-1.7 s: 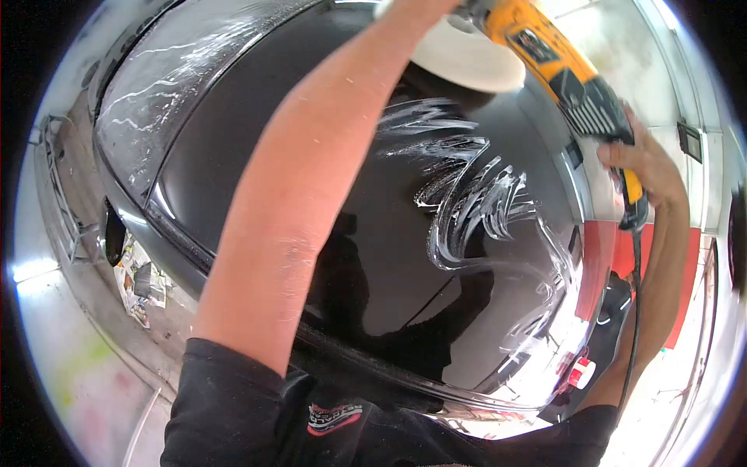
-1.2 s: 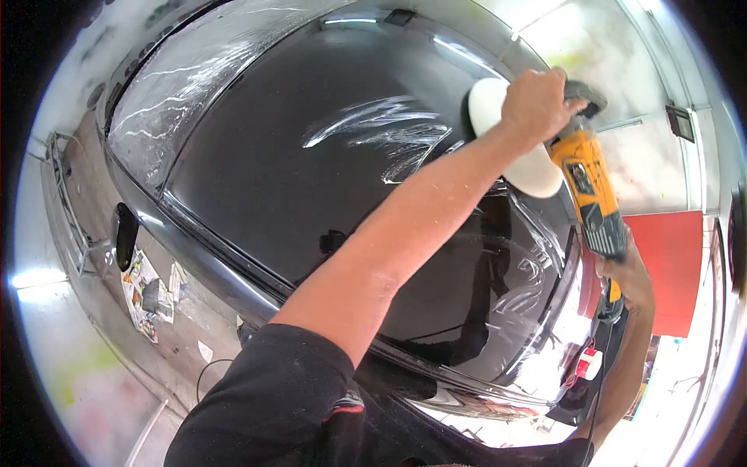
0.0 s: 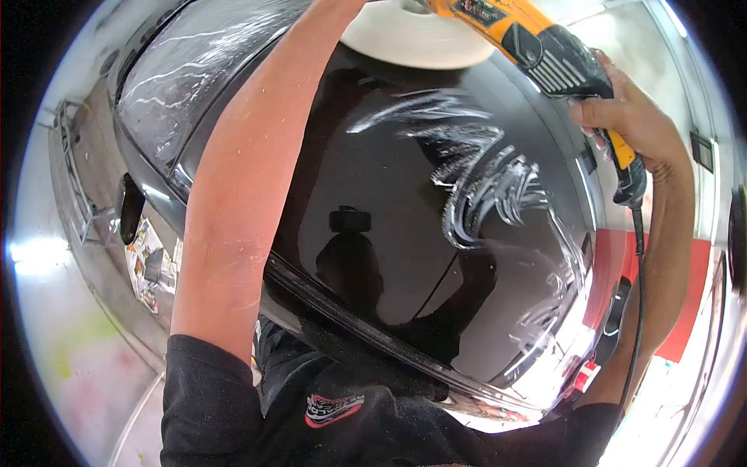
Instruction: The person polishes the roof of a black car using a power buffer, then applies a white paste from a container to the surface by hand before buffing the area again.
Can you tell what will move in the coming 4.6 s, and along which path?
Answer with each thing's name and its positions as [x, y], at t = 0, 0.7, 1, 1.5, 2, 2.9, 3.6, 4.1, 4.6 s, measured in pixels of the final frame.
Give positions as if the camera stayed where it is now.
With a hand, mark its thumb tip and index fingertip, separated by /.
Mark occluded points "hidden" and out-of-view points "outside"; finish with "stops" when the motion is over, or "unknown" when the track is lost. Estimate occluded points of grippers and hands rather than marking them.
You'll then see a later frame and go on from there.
yellow and black power buffer with white pad: [484, 14] [631, 273] [628, 221] [546, 77] [626, 280] [594, 112] [627, 256] [631, 246] [559, 141]
left hand: outside [657, 226]/[637, 206] [646, 167]/[619, 143] outside [658, 242]/[640, 216] [593, 35]/[548, 5] [656, 221]/[639, 193] [658, 210]/[642, 184] outside
right hand: [583, 127]/[585, 72] [620, 355]/[637, 314] [630, 316]/[647, 270] [606, 187]/[616, 128] [612, 361]/[631, 322] [626, 214]/[634, 169] [618, 333]/[636, 298] [625, 328]/[639, 294] [588, 189]/[584, 151]

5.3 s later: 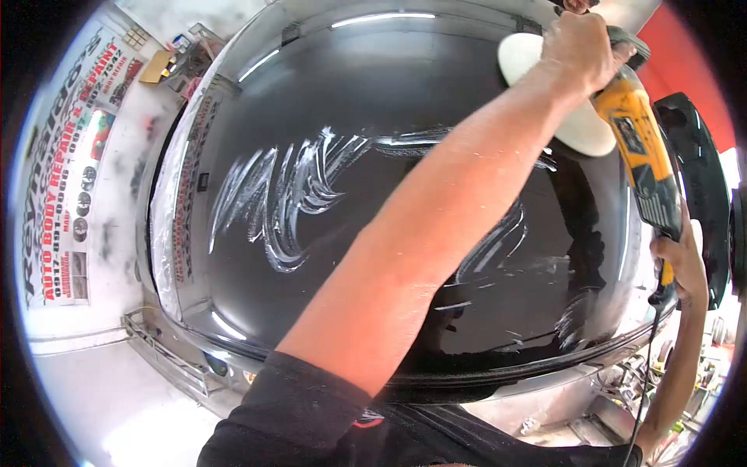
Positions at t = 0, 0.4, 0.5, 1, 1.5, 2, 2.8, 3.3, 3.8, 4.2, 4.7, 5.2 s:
yellow and black power buffer with white pad: [624, 123] [489, 51] [387, 40] [225, 110] [595, 129] [287, 102] [668, 196] [518, 60] [570, 89] [609, 118] [450, 68] [172, 157]
left hand: [635, 58]/[601, 46] outside outside [153, 89]/[161, 100] [538, 17]/[495, 27] [176, 89]/[179, 98] [660, 111]/[622, 101] outside/[374, 6] unknown
right hand: [655, 245]/[671, 194] [610, 193]/[605, 110] [548, 162]/[532, 71] [374, 137]/[353, 48] [674, 266]/[671, 173] [508, 155]/[470, 28] [698, 320]/[714, 241] [682, 197]/[665, 95] unknown

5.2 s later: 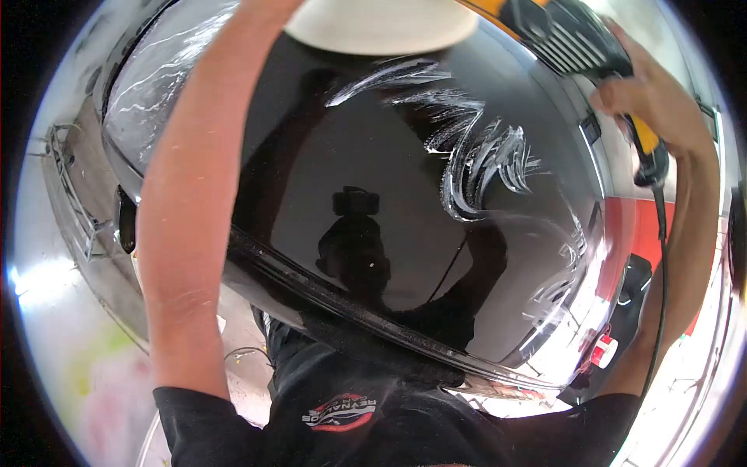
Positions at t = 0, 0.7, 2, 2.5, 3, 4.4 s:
yellow and black power buffer with white pad: [490, 8] [620, 162] [611, 139] [634, 314] [637, 294] [631, 217]
left hand: outside [629, 72]/[573, 46] [605, 33]/[569, 15] [660, 291]/[652, 271] [663, 269]/[657, 254] [658, 183]/[646, 155]
right hand: [602, 98]/[582, 24] [649, 274]/[660, 209] [650, 245]/[657, 178] [615, 383]/[634, 346] [618, 365]/[637, 334] [620, 294]/[634, 266]

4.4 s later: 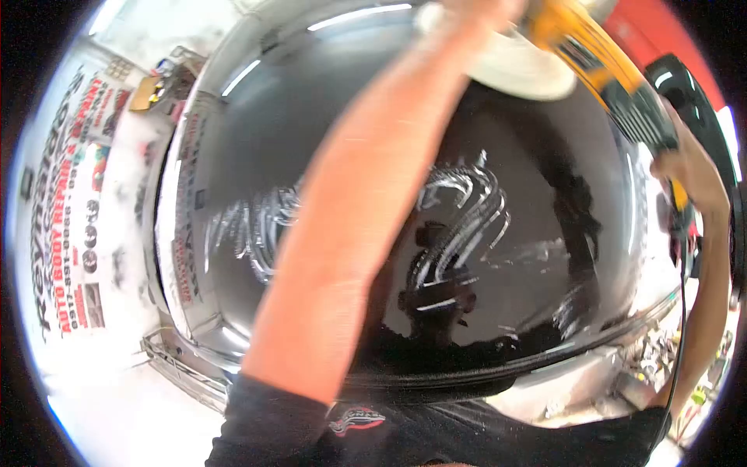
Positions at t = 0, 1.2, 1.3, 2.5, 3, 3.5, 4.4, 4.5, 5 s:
yellow and black power buffer with white pad: [572, 44] [263, 84] [225, 107] [206, 135] [661, 155] [191, 126] [613, 46] [612, 39] outside

